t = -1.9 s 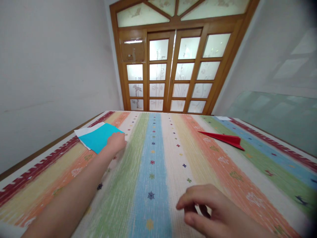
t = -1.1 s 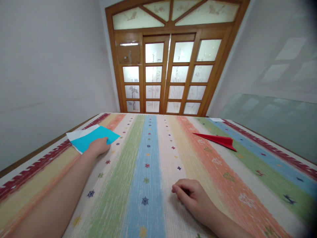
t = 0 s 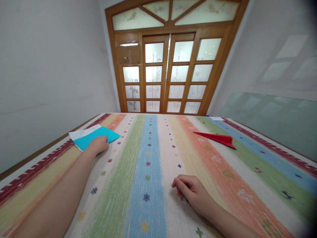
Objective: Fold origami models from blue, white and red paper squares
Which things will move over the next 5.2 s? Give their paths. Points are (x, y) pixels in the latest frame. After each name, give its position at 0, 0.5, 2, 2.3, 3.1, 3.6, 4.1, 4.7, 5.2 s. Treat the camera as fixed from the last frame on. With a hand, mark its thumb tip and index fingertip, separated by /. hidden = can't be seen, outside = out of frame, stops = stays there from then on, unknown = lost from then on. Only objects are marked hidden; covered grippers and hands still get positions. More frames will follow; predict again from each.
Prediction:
blue origami paper: (98, 136) (97, 137) (163, 172) (162, 173) (163, 176) (164, 179) (164, 178) (159, 173) (165, 170)
left hand: (107, 144)/(106, 144) (106, 143)/(106, 143) (153, 159)/(153, 155) (148, 155)/(146, 148) (146, 156)/(146, 151) (146, 157)/(144, 154) (145, 157)/(144, 155) (142, 146)/(141, 144) (147, 151)/(150, 149)
right hand: (174, 178)/(174, 191) (174, 180)/(174, 192) (184, 165)/(183, 156) (179, 172)/(176, 159) (181, 166)/(179, 151) (181, 170)/(180, 154) (181, 169)/(179, 155) (184, 163)/(182, 150) (183, 165)/(178, 163)

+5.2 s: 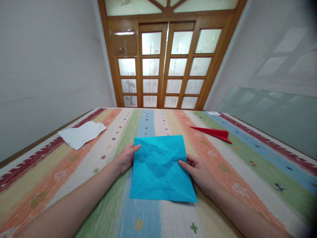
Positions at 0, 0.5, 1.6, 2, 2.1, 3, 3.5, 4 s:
blue origami paper: (160, 167) (163, 160) (169, 188) (166, 186) (164, 169) (163, 167) (162, 171) (164, 174)
left hand: (142, 147)/(146, 145) (146, 151)/(148, 149) (139, 144)/(147, 151) (150, 161)/(149, 163) (147, 153)/(147, 153) (143, 149)/(143, 148) (145, 152)/(142, 149) (155, 169)/(159, 162)
right hand: (180, 161)/(175, 159) (183, 156)/(180, 154) (181, 162)/(177, 166) (187, 155)/(181, 165) (196, 148)/(182, 159) (182, 159)/(179, 158) (182, 164)/(180, 167) (180, 162)/(176, 160)

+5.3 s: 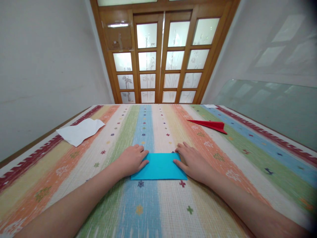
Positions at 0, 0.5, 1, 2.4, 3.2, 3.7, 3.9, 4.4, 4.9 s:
blue origami paper: (160, 166) (161, 172) (160, 173) (152, 177) (154, 178) (156, 177) (156, 176) stops
left hand: (149, 162)/(149, 155) (157, 173)/(161, 163) (157, 172)/(161, 165) (153, 167)/(158, 165) (154, 167)/(158, 165) (158, 171)/(157, 163) (158, 172)/(158, 160) (157, 172)/(155, 159) (155, 165)/(152, 159)
right hand: (174, 160)/(175, 153) (172, 163)/(172, 154) (173, 162)/(173, 158) (167, 188)/(161, 186) (169, 183)/(164, 184) (175, 198)/(186, 201) (174, 181)/(187, 189) (168, 176)/(167, 166) (169, 174)/(171, 169)

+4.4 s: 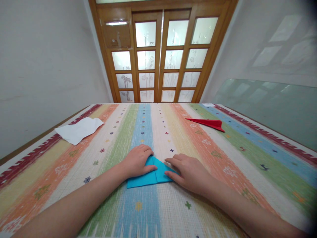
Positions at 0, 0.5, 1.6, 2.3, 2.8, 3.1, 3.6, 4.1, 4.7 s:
blue origami paper: (155, 173) (153, 171) (159, 157) (158, 165) (157, 163) (154, 164) (152, 167) (154, 174) (153, 176)
left hand: (156, 169)/(154, 157) (154, 162)/(151, 156) (158, 153)/(157, 159) (151, 159)/(154, 160) (154, 151)/(152, 157) (153, 149)/(150, 156) (155, 151)/(151, 157) (156, 163)/(160, 148) (154, 165)/(156, 159)
right hand: (167, 172)/(166, 163) (168, 170)/(170, 166) (165, 188)/(161, 183) (173, 151)/(166, 145) (168, 161)/(166, 153) (173, 169)/(161, 162) (170, 177)/(158, 174) (166, 175)/(162, 172) (166, 183)/(155, 170)

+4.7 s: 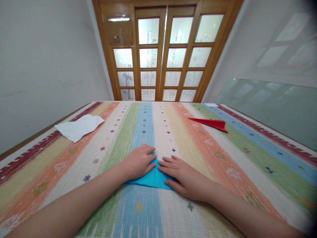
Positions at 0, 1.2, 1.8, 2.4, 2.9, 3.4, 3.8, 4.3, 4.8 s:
blue origami paper: (155, 176) (156, 177) (161, 178) (161, 181) (166, 174) (165, 171) (169, 172) (164, 161) (163, 168)
left hand: (156, 166)/(157, 159) (157, 166)/(157, 164) (159, 190)/(163, 170) (150, 177)/(162, 172) (153, 164)/(163, 160) (153, 157)/(164, 154) (153, 153)/(162, 147) (157, 151)/(156, 145) (160, 156)/(157, 146)
right hand: (167, 184)/(156, 171) (181, 194)/(190, 200) (169, 171)/(167, 172) (170, 169)/(165, 170) (174, 159)/(166, 147) (173, 156)/(172, 165) (172, 159)/(166, 159) (169, 163)/(166, 155) (170, 162)/(169, 150)

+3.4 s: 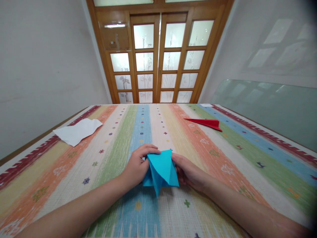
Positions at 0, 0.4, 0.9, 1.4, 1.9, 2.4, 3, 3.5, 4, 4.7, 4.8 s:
blue origami paper: (161, 169) (165, 170) (161, 160) (161, 168) (162, 171) (161, 179) (162, 175) (159, 171) (157, 160) (160, 166) (160, 166)
left hand: (150, 157)/(160, 154) (150, 153)/(159, 147) (154, 151)/(154, 146) (157, 155)/(155, 146) (157, 160)/(158, 151) (160, 159)/(156, 167) (162, 164)/(159, 165) (158, 156)/(154, 160) (151, 149)/(149, 150) (153, 176)/(160, 169) (155, 181)/(159, 170)
right hand: (169, 154)/(169, 164) (168, 158)/(163, 158) (165, 162)/(163, 154) (167, 161)/(166, 150) (169, 162)/(166, 156) (167, 172)/(162, 169) (167, 166)/(163, 159) (164, 170)/(162, 148) (169, 155)/(169, 143) (171, 163)/(168, 163) (169, 166)/(164, 166)

